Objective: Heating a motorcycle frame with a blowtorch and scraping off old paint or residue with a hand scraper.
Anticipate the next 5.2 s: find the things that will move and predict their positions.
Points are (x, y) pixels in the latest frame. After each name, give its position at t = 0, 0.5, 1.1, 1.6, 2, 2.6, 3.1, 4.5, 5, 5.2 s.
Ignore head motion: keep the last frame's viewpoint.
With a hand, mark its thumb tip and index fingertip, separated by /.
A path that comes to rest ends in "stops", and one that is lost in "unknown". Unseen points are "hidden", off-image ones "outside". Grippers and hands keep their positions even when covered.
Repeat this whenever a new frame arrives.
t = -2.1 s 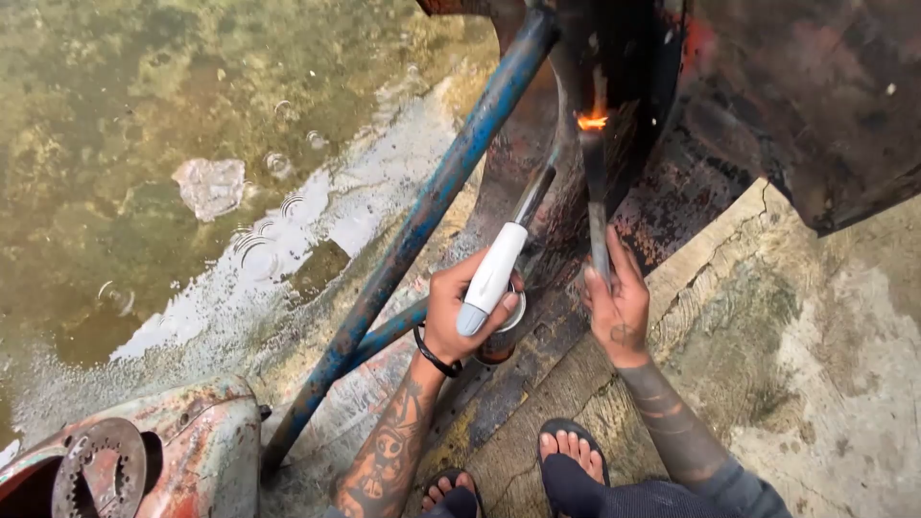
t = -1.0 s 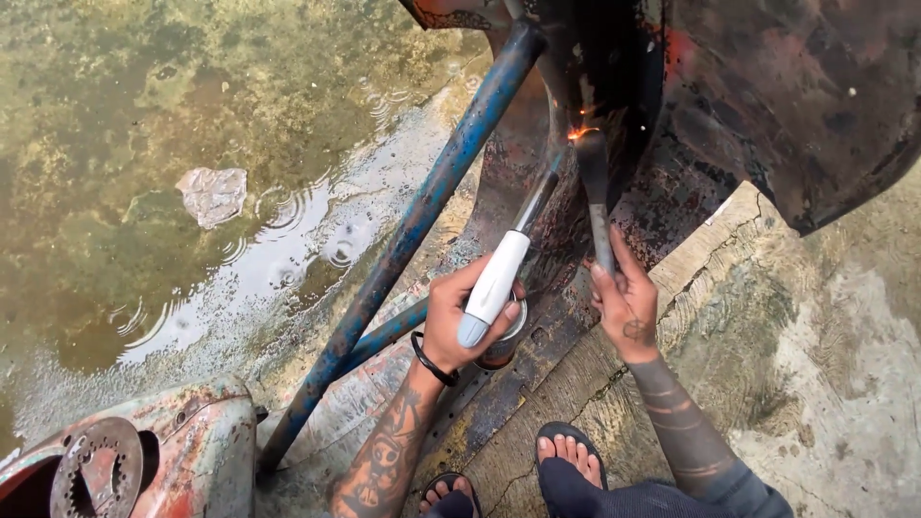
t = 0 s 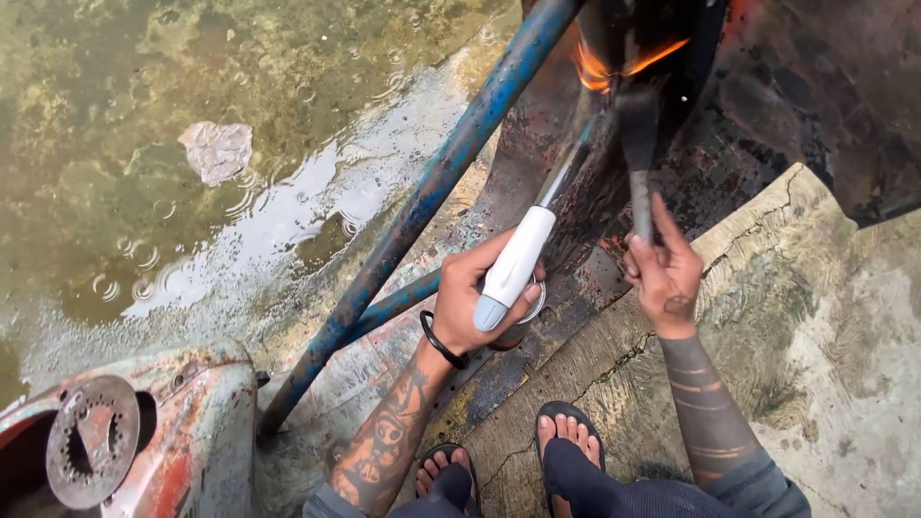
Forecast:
hand scraper with gray handle: (639, 173) (621, 154) (634, 157) (641, 158) (640, 158) (626, 151) (634, 138) (626, 122) (633, 139) (624, 141)
left hand: (538, 289)/(534, 233) (542, 287)/(541, 231) (544, 285)/(537, 227) (547, 287)/(540, 228) (544, 286)/(538, 222) (541, 287)/(541, 230) (540, 291)/(535, 232) (543, 287)/(531, 219) (539, 286)/(526, 215) (535, 281)/(521, 213)
right hand: (637, 243)/(654, 198) (628, 224)/(643, 178) (640, 223)/(656, 178) (647, 225)/(658, 183) (648, 218)/(657, 177) (635, 216)/(650, 172) (641, 201)/(654, 156) (634, 192)/(650, 145) (639, 205)/(655, 162) (631, 207)/(645, 169)

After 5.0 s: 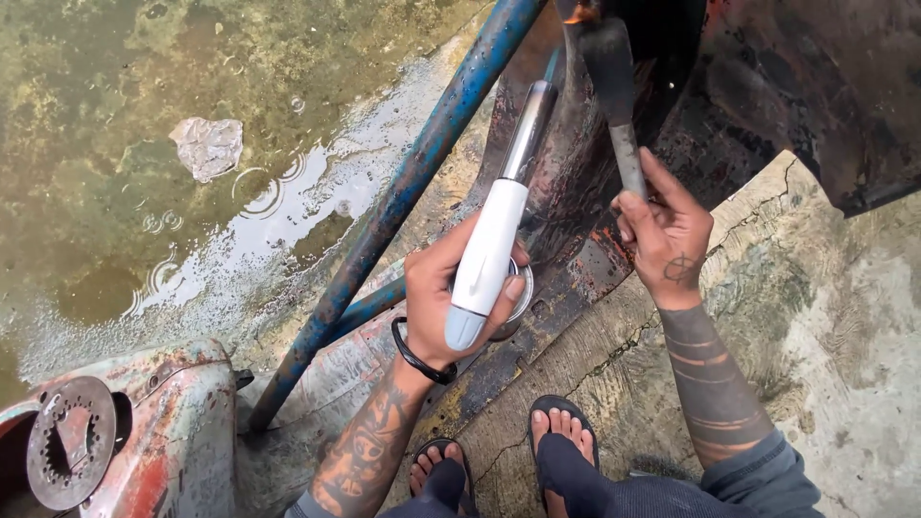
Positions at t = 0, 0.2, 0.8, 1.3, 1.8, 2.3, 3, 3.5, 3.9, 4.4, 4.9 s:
white gas blowtorch with canister: (489, 248) (487, 245) (480, 249) (484, 247) (504, 225) (502, 226) stops
hand scraper with gray handle: (622, 127) (613, 129) (625, 132) (624, 146) (614, 177) (597, 173) (564, 182) (567, 179) (563, 180) (575, 162) (575, 158)
left hand: (518, 280)/(505, 207) (515, 275)/(500, 205) (510, 277)/(496, 211) (514, 281)/(497, 211) (525, 254)/(514, 198) (519, 253)/(515, 204) (514, 258)/(515, 212) stops
right hand: (628, 195)/(644, 150) (620, 197)/(635, 158) (625, 197)/(644, 160) (626, 208)/(642, 170) (620, 237)/(632, 201) (588, 242)/(603, 201) (548, 232)/(543, 214) (543, 231)/(541, 219) (539, 230)/(539, 219) (533, 219)/(538, 210) (535, 208)/(544, 193)

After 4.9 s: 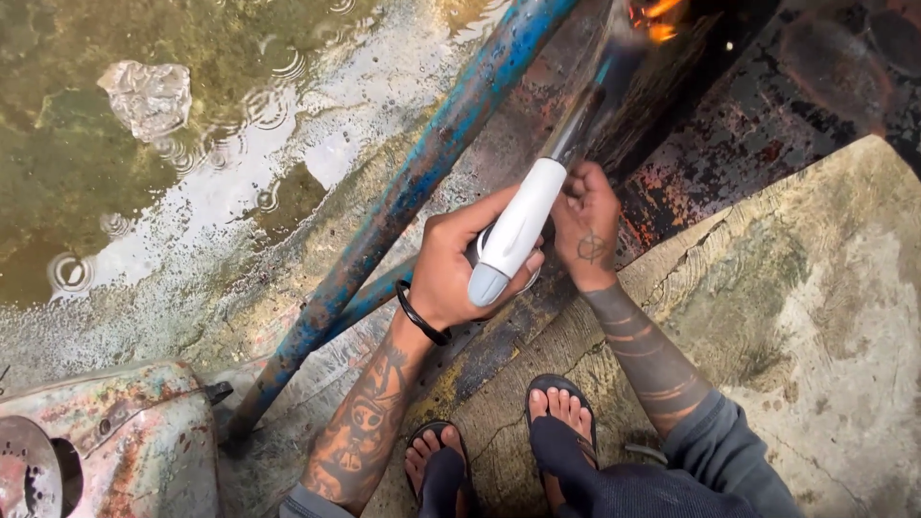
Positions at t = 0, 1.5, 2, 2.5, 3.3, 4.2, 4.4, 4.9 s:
white gas blowtorch with canister: (522, 219) (530, 177) (536, 190) (525, 202) (529, 246) (602, 233) (591, 235) (551, 204)
hand scraper with gray handle: (594, 125) (610, 119) (609, 103) (624, 102) (642, 171) (623, 313) (616, 316) (611, 303)
left hand: (537, 259)/(540, 197) (546, 221)/(542, 147) (558, 234)/(553, 160) (550, 246)/(540, 166) (543, 293)/(528, 217) (602, 283)/(598, 202) (597, 288)/(584, 207) (558, 255)/(545, 173)
right hand: (547, 183)/(556, 165) (579, 184)/(590, 166) (581, 165)/(592, 143) (591, 167)/(603, 147) (614, 228)/(623, 213) (626, 346)/(634, 342) (621, 357)/(628, 351) (616, 352)/(625, 341)

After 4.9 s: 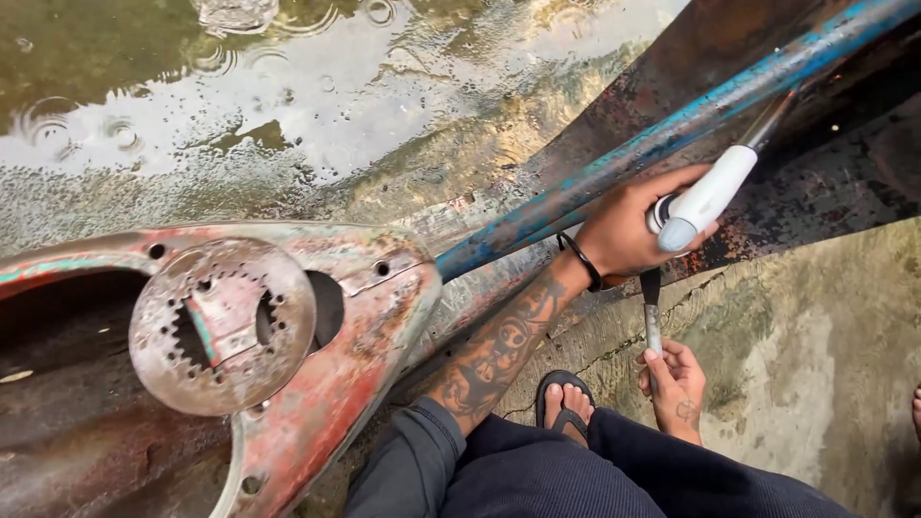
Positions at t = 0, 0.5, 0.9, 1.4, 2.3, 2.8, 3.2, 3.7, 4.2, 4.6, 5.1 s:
white gas blowtorch with canister: (712, 191) (682, 185) (680, 186) (688, 188) (692, 190) (691, 191) (690, 189) (689, 189) (687, 193) (693, 195) (700, 191)
hand scraper with gray handle: (651, 308) (701, 215) (756, 185) (786, 152) (793, 160) (815, 148) (786, 167) (793, 170) (801, 161) (828, 145) (808, 160)
left hand: (707, 234)/(711, 166) (683, 226)/(688, 159) (676, 226)/(681, 165) (684, 230)/(688, 166) (688, 235)/(690, 171) (688, 233)/(688, 169) (686, 233)/(685, 167) (689, 231)/(686, 167) (688, 236)/(685, 174) (692, 235)/(692, 175) (701, 234)/(700, 170)
right hand: (649, 350)/(654, 344) (692, 260)/(697, 247) (753, 232)/(774, 224) (795, 197)/(821, 187) (813, 203)/(823, 218) (833, 196)/(839, 192) (798, 208)/(815, 209) (810, 213)/(814, 232) (820, 208)/(822, 227) (842, 191)/(854, 180) (827, 205)/(828, 223)

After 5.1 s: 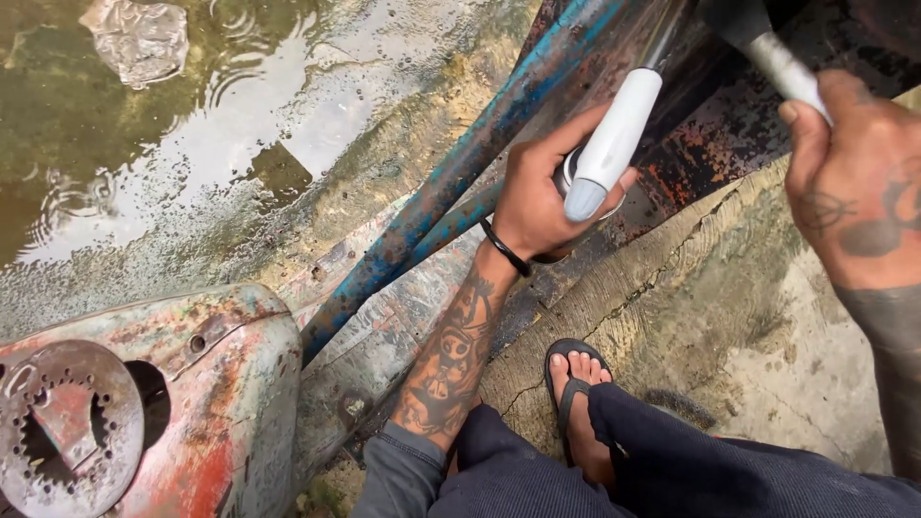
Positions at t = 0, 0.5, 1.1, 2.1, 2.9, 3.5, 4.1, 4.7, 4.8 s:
white gas blowtorch with canister: (619, 129) (631, 129) (663, 109) (725, 110) (712, 121) (673, 145) (684, 175) (670, 193) (665, 199)
hand scraper with gray handle: (763, 48) (770, 27) (772, 23) outside outside (744, 90) (722, 50) (680, 99) (656, 109)
left hand: (632, 180)/(614, 103) (647, 175)/(631, 99) (680, 159)/(665, 79) (751, 171)/(717, 76) (741, 180)/(707, 85) (697, 197)/(671, 110) (703, 218)/(679, 135) (685, 229)/(669, 150) (680, 234)/(665, 155)
right hand: (797, 99)/(805, 120) (791, 89)/(828, 95) (794, 95)/(821, 98) (830, 57)/(866, 18) (838, 38)/outside (746, 157)/(751, 144) (708, 113)/(725, 93) (660, 146)/(630, 145) (650, 154)/(621, 160)

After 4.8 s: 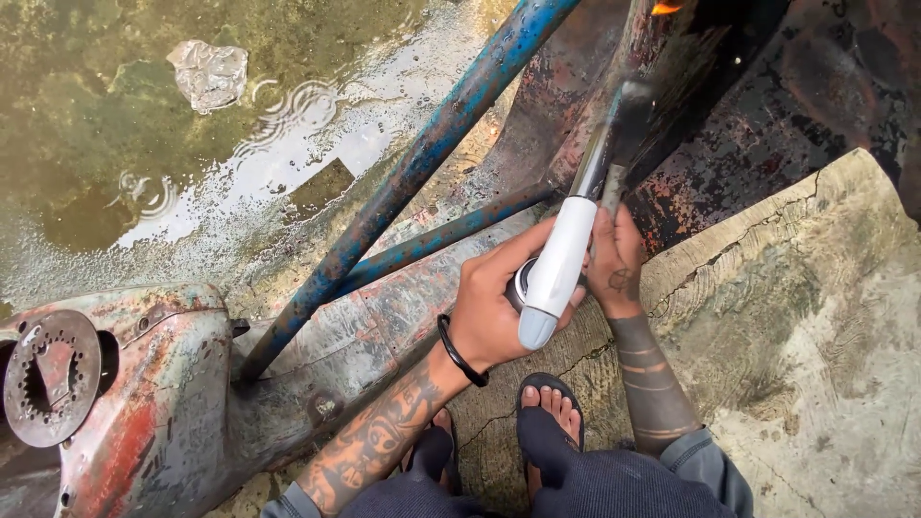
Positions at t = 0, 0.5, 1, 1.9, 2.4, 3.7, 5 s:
white gas blowtorch with canister: (561, 259) (555, 262) (553, 263) (551, 265) (550, 265) (587, 203) (561, 211)
hand scraper with gray handle: (617, 168) (621, 138) (635, 122) (643, 98) (662, 89) (675, 76) (641, 83)
left hand: (574, 292)/(562, 220) (566, 297)/(553, 221) (567, 299)/(555, 221) (566, 298)/(552, 220) (565, 301)/(550, 223) (606, 253)/(577, 155) (581, 253)/(556, 158)
right hand: (608, 210)/(586, 212) (608, 187)/(593, 196) (625, 174)/(606, 191) (626, 155)/(603, 166) (644, 148)/(612, 157) (658, 137)/(637, 150) (616, 142)/(614, 170)

